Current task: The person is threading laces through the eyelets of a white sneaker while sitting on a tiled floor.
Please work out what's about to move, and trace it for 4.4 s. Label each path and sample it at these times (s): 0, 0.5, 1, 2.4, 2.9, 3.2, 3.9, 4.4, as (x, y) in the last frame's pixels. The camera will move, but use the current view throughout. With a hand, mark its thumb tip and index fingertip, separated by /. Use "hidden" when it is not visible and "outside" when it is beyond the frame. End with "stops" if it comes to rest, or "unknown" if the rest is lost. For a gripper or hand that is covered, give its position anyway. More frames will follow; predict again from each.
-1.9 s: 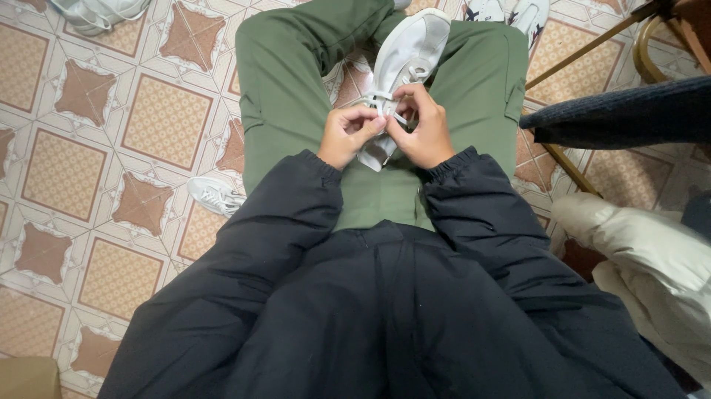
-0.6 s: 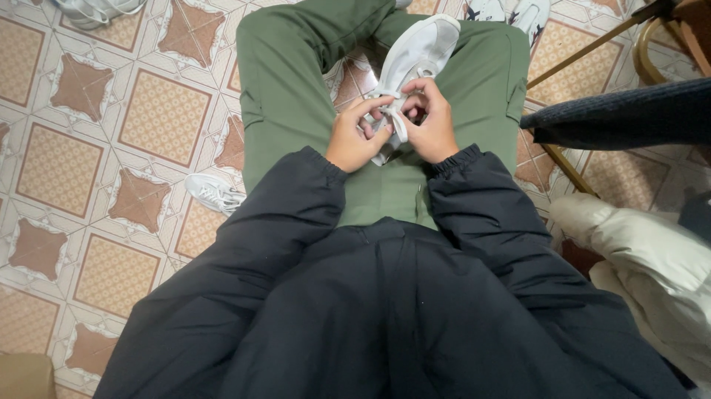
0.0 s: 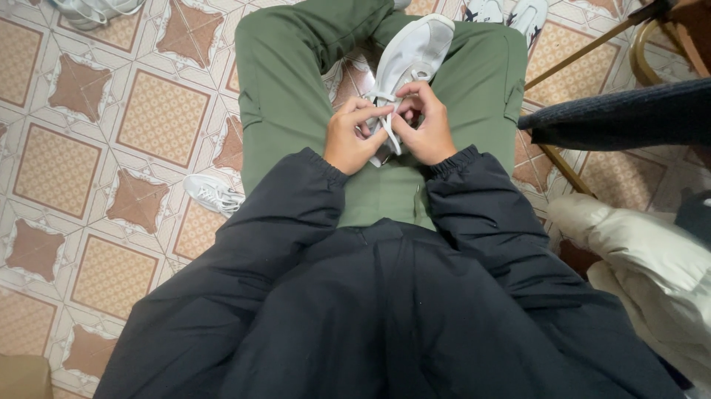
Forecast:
white sneaker: (402, 78) (400, 77) (398, 79) (395, 81) (395, 80) (393, 80) (389, 80) (383, 79)
white shoelace: (390, 122) (389, 124) (382, 122) (372, 123) (366, 120) (363, 118) (355, 124) (350, 123)
left hand: (383, 130)/(391, 107) (385, 120)/(389, 108) (378, 119)/(384, 115) (387, 118)/(383, 113) (379, 111)/(379, 120) (376, 105)/(375, 114) (373, 103)/(375, 110) (363, 101)/(365, 109)
right hand: (396, 117)/(399, 98) (391, 117)/(398, 97) (385, 125)/(394, 99) (384, 122)/(393, 98) (385, 123)/(396, 97) (383, 124)/(394, 96) (384, 125)/(397, 99) (386, 128)/(402, 114)

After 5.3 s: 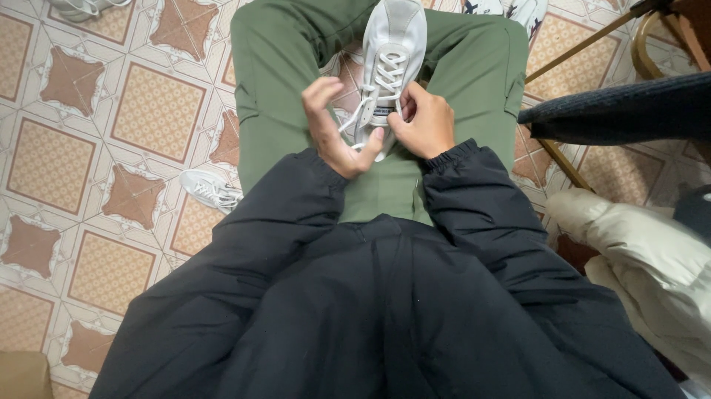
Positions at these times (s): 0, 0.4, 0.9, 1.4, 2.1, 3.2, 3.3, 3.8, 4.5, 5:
white shoelace: (364, 109) (375, 92) (372, 94) (368, 98) (360, 96) (298, 135) (293, 136) (299, 145) (379, 92) (378, 100)
left hand: (384, 126)/(345, 82) (362, 101)/(361, 78) (361, 99)/(364, 92) (366, 103)/(359, 106) (334, 84)/(341, 99) (88, 245)/(177, 253) (58, 255)/(163, 263) (126, 224)/(197, 234) (382, 107)/(382, 93) (383, 109)/(381, 110)

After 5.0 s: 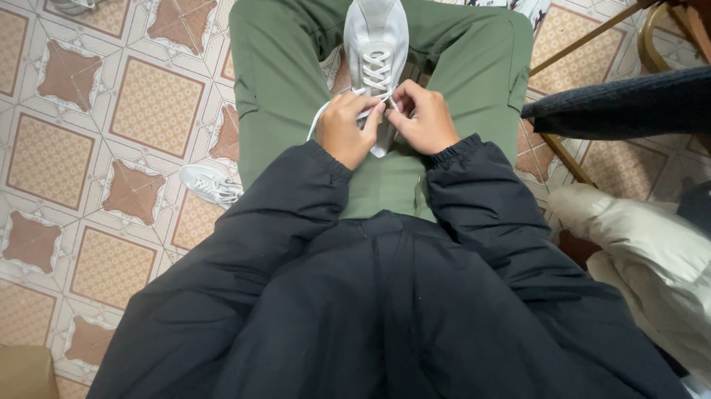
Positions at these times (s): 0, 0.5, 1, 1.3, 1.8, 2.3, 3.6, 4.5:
right hand: (394, 115)/(395, 107) (393, 115)/(390, 106) (392, 115)/(389, 108) (392, 115)/(389, 109) (390, 119)/(386, 95) (390, 119)/(384, 96) (383, 117)/(390, 99) (391, 109)/(389, 107)

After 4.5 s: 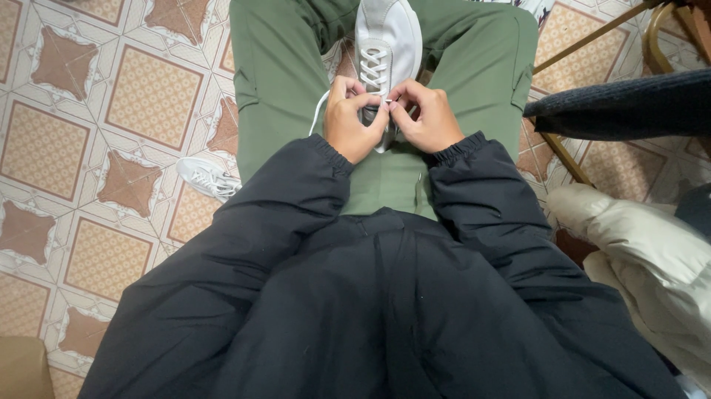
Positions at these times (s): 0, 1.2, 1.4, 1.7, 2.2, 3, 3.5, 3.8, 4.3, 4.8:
white sneaker: (386, 62) (391, 66) (393, 65) (392, 65) (394, 65) (401, 68) (396, 71) (399, 69) stops
white shoelace: (380, 91) (382, 90) (386, 90) (390, 91) (399, 91) (391, 87) (366, 77) (387, 82) (399, 79) (418, 76)
left hand: (384, 107)/(381, 104) (386, 114)/(382, 105) (381, 113)/(384, 104) (381, 112)/(384, 102) (381, 104)/(379, 103) (370, 96)/(364, 93) (308, 52)/(304, 36) (361, 97)/(353, 96) (395, 96)/(386, 95) (391, 93)/(386, 99)
right hand: (395, 105)/(393, 102) (395, 96)/(395, 102) (400, 96)/(399, 100) (409, 92)/(407, 94) (424, 80)/(424, 82) (435, 78)/(434, 81) (431, 78)/(430, 82) (434, 78)/(432, 80) (437, 73)/(435, 75) (482, 65)/(478, 63)

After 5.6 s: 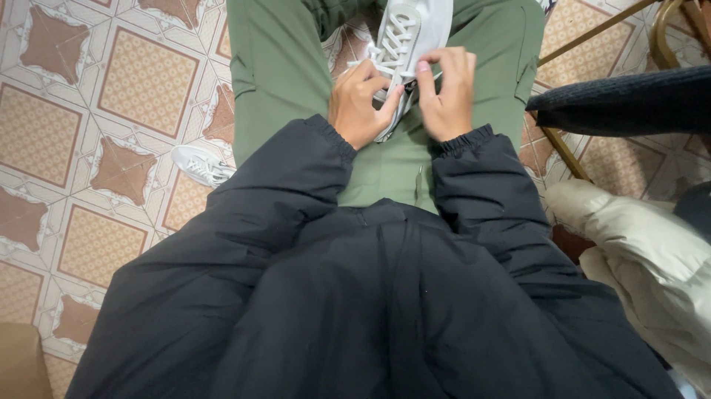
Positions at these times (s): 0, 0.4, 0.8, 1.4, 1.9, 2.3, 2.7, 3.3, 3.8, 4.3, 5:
white sneaker: (409, 51) (413, 52) (412, 53) (412, 54) (412, 55) (406, 56) (406, 56) (406, 56) (395, 56) (397, 56) (400, 54)
left hand: (396, 87)/(388, 92) (397, 97)/(397, 94) (398, 99)/(399, 88) (398, 95)/(393, 80) (398, 96)/(393, 80) (393, 92)/(386, 71) (394, 92)/(391, 68) (393, 92)/(398, 63) (389, 89)/(393, 61) (389, 92)/(397, 63) (393, 94)/(402, 67)
right hand: (423, 65)/(423, 63) (408, 76)/(413, 82) (408, 80)/(413, 87) (422, 67)/(424, 76) (436, 63)/(435, 70) (431, 64)/(427, 71) (431, 63)/(429, 71) (485, 54)/(473, 59) (479, 50)/(472, 54) (431, 64)/(432, 60) (406, 73)/(403, 73)

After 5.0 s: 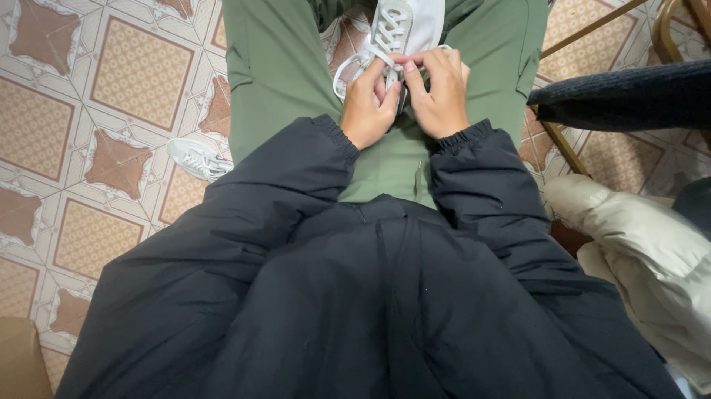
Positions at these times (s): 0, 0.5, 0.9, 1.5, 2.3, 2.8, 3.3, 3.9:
right hand: (408, 67)/(404, 66) (403, 74)/(407, 79) (403, 77)/(405, 75) (404, 77)/(402, 70) (405, 76)/(407, 81) (405, 77)/(405, 77) (404, 77)/(406, 79) (408, 76)/(411, 81)

